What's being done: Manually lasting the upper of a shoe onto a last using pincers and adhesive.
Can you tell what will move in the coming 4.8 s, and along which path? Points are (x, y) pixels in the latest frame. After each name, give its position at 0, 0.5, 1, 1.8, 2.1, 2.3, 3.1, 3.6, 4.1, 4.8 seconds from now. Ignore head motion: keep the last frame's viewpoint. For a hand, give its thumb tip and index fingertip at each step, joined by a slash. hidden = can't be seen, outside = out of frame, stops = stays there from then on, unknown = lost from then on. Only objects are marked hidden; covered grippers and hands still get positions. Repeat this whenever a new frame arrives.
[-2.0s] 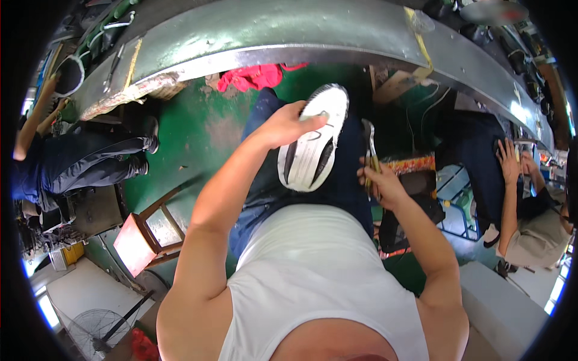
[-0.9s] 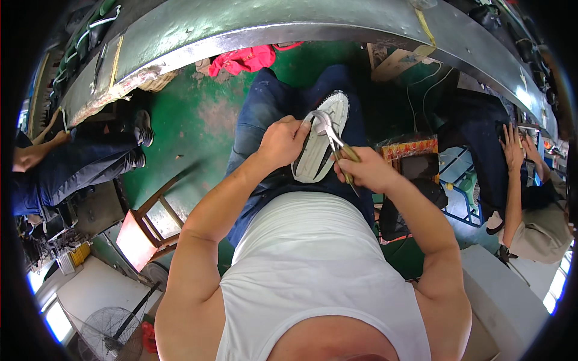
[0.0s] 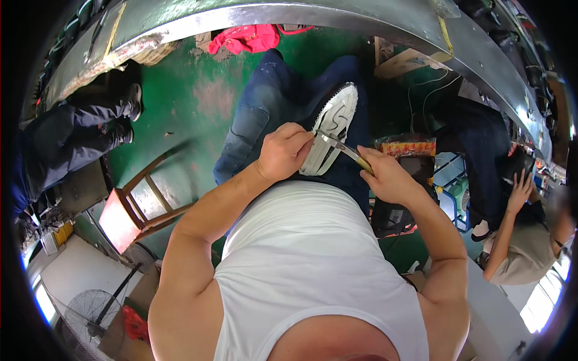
metal lasting pincers: (345, 150) (339, 132) (337, 134) (361, 109) (340, 95) (347, 102) (327, 147) (377, 129) (377, 121) (334, 147)
black boot on last with white insole: (329, 130) (323, 127) (320, 124) (326, 123) (324, 124) (324, 125) (322, 119) (309, 108) (319, 120) (316, 123)
left hand: (311, 140)/(312, 135) (301, 118)/(300, 103) (316, 120)/(304, 95) (317, 123)/(322, 95) (316, 126)/(326, 102) (316, 127)/(316, 95) (313, 147)/(296, 108) (233, 76)/(290, 72) (311, 150)/(298, 117) (313, 159)/(291, 119)
right hand: (363, 172)/(359, 147) (357, 152)/(365, 147) (346, 150)/(351, 147) (362, 118)/(359, 130) (346, 111)/(353, 123) (348, 111)/(354, 128) (338, 157)/(345, 155) (380, 135)/(366, 143) (367, 141)/(366, 135) (354, 166)/(345, 146)

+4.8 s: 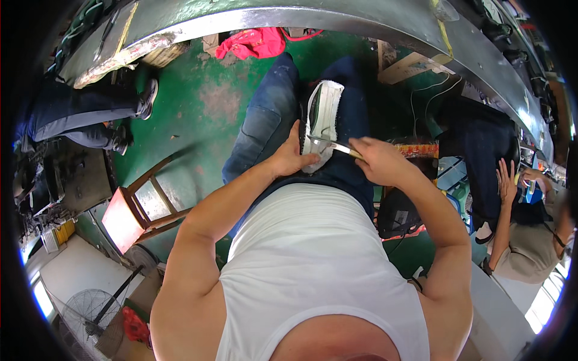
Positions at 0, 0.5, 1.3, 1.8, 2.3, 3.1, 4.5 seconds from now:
metal lasting pincers: (340, 147) (339, 139) (339, 123) (351, 97) (339, 115) (369, 87) outside
black boot on last with white insole: (322, 125) (321, 126) (320, 119) (322, 119) (323, 120) (330, 99) outside
left hand: (319, 159)/(297, 120) (309, 130)/(303, 119) (308, 123)/(300, 105) (317, 131)/(321, 106) (321, 145)/(319, 116) (321, 134)/(306, 82) outside
right hand: (359, 165)/(350, 147) (356, 154)/(357, 143) (351, 137)/(353, 125) (357, 116)/(359, 117) (345, 127)/(355, 131) (364, 97)/(346, 106) outside

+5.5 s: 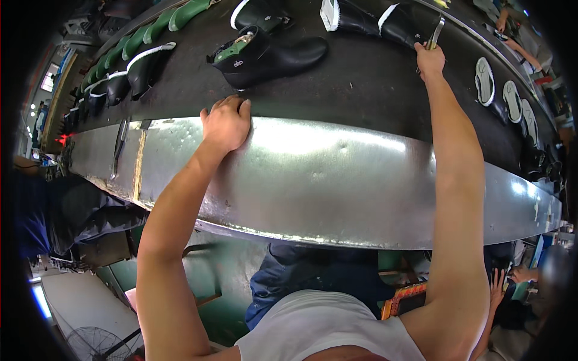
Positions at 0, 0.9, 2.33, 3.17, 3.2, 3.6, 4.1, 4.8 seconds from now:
metal lasting pincers: (434, 38) (427, 280) (355, 287) (338, 288) (338, 288) (351, 282) (346, 295) (337, 286)
black boot on last with white insole: (402, 27) outside (327, 307) (317, 315) (318, 313) (319, 314) (329, 303) (325, 298)
left hand: (245, 103)/(239, 101) (246, 300)/(279, 274) (329, 257)/(331, 238) (317, 267)/(319, 251) (317, 266)/(319, 250) (323, 267)/(323, 249) (315, 294)/(318, 262) (302, 269)/(313, 259)
right hand: (415, 43)/(423, 46) (397, 300)/(404, 286) (354, 306)/(352, 299) (340, 300)/(343, 292) (341, 301)/(344, 294) (347, 301)/(346, 298) (353, 311)/(352, 300) (348, 295)/(351, 290)

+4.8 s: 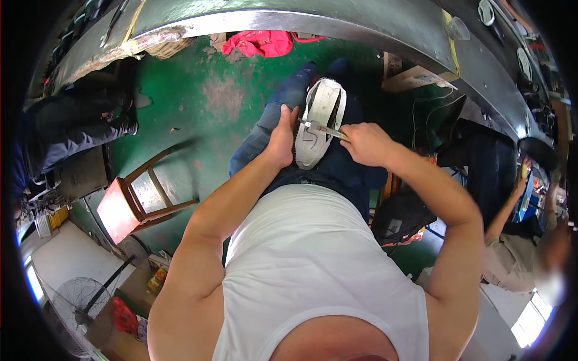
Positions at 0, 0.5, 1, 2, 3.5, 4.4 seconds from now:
metal lasting pincers: (331, 132) (344, 128) (351, 132) (352, 124) (356, 147) (355, 144)
black boot on last with white insole: (319, 122) (327, 114) (330, 118) (325, 118) (328, 131) (332, 136)
left hand: (289, 108)/(301, 109) (305, 106)/(305, 98) (318, 127)/(327, 105) (312, 149)/(301, 113) (305, 121)/(310, 111) (317, 126)/(317, 115)
right hand: (344, 143)/(347, 138) (353, 141)/(355, 128) (362, 149)/(366, 143) (357, 141)/(357, 147) (367, 169)/(365, 148) (379, 148)/(376, 140)

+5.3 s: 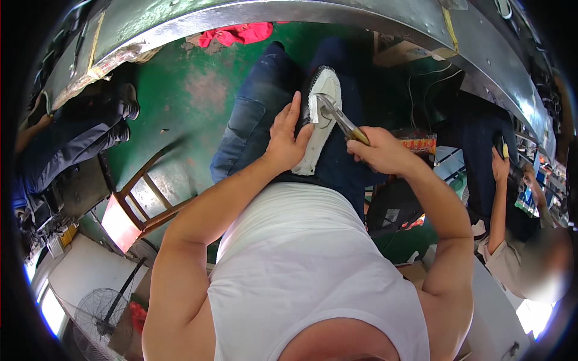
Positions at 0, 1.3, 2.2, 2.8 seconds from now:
metal lasting pincers: (343, 122) (332, 136) (331, 152) (332, 158)
left hand: (310, 128)/(297, 93) (314, 131)/(292, 95) (304, 157)/(289, 106) (306, 149)/(286, 108)
right hand: (348, 145)/(351, 144) (335, 149)/(347, 150) (341, 169)/(348, 165) (340, 173)/(348, 165)

